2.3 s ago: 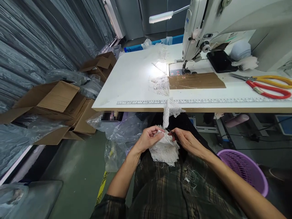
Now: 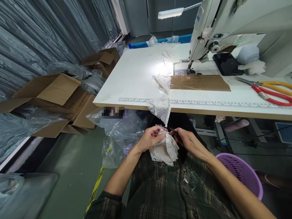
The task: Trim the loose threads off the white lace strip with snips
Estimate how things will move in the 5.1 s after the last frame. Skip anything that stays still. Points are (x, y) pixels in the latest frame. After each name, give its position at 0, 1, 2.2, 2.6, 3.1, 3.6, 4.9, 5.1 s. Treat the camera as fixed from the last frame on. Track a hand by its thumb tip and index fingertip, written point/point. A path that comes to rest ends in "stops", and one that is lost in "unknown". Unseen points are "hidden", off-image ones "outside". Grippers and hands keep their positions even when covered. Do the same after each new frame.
white lace strip: (164, 140) (163, 140) (164, 128) (164, 141) (163, 142) (162, 141) (164, 137) (164, 137)
blue-handled thread snips: (174, 131) (168, 133) (177, 147) (172, 132) (168, 131) (173, 140) (177, 134) (168, 128)
right hand: (175, 133)/(170, 139) (165, 134)/(168, 139) (168, 147)/(166, 150) (174, 131)/(171, 142) (167, 131)/(169, 139) (165, 145)/(169, 146) (170, 134)/(168, 136) (168, 126)/(171, 135)

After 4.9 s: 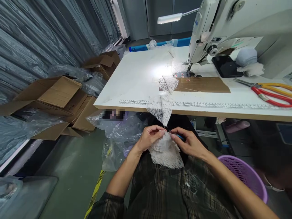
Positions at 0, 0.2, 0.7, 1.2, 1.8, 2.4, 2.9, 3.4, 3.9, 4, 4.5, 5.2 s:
white lace strip: (165, 139) (165, 139) (164, 141) (164, 142) (161, 135) (164, 142) (163, 142) (164, 143) (163, 114) (163, 113) (168, 134) (167, 139)
blue-handled thread snips: (178, 136) (169, 130) (168, 130) (179, 139) (178, 157) (171, 132) (167, 129) (167, 132) (184, 128) (182, 122) (179, 137) (182, 141)
left hand: (166, 134)/(166, 133) (167, 133)/(166, 133) (167, 132)/(165, 134) (166, 138)/(167, 133) (149, 123)/(169, 127) (166, 135)/(167, 134) (164, 133)/(166, 135) (166, 135)/(167, 138) (171, 122)/(166, 117) (170, 118)/(167, 118) (172, 158)/(171, 157) (171, 133)/(171, 130)
right hand: (171, 136)/(169, 138) (169, 128)/(172, 137) (167, 130)/(172, 137) (170, 140)/(171, 134) (169, 164)/(170, 170) (172, 131)/(170, 139) (166, 128)/(169, 137) (166, 134)/(168, 139) (174, 129)/(173, 126) (174, 121)/(171, 119) (171, 138)/(172, 139) (174, 141)/(174, 134)

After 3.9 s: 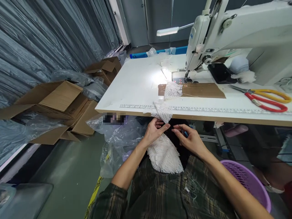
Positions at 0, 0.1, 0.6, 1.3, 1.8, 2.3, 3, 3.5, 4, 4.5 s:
white lace strip: (163, 119) (163, 117) (168, 138) (166, 143) (164, 142) (163, 143) (172, 116) (163, 138) (164, 138) (163, 145)
blue-handled thread snips: (183, 132) (180, 126) (179, 141) (181, 145) (167, 130) (168, 131) (185, 138) (177, 140) (178, 151) (169, 137)
left hand: (170, 126)/(165, 121) (169, 122)/(167, 123) (172, 163)/(170, 161) (171, 137)/(170, 134) (166, 132)/(168, 133) (166, 133)/(166, 136) (167, 117)/(167, 123) (167, 162)/(162, 165) (162, 143)/(170, 134) (165, 141)/(165, 140)
right hand: (173, 133)/(173, 130) (173, 125)/(171, 123) (170, 142)/(171, 143) (174, 146)/(174, 138) (167, 130)/(170, 138) (167, 131)/(170, 138) (176, 139)/(178, 141) (167, 144)/(171, 148) (169, 153)/(169, 156) (171, 136)/(168, 145)

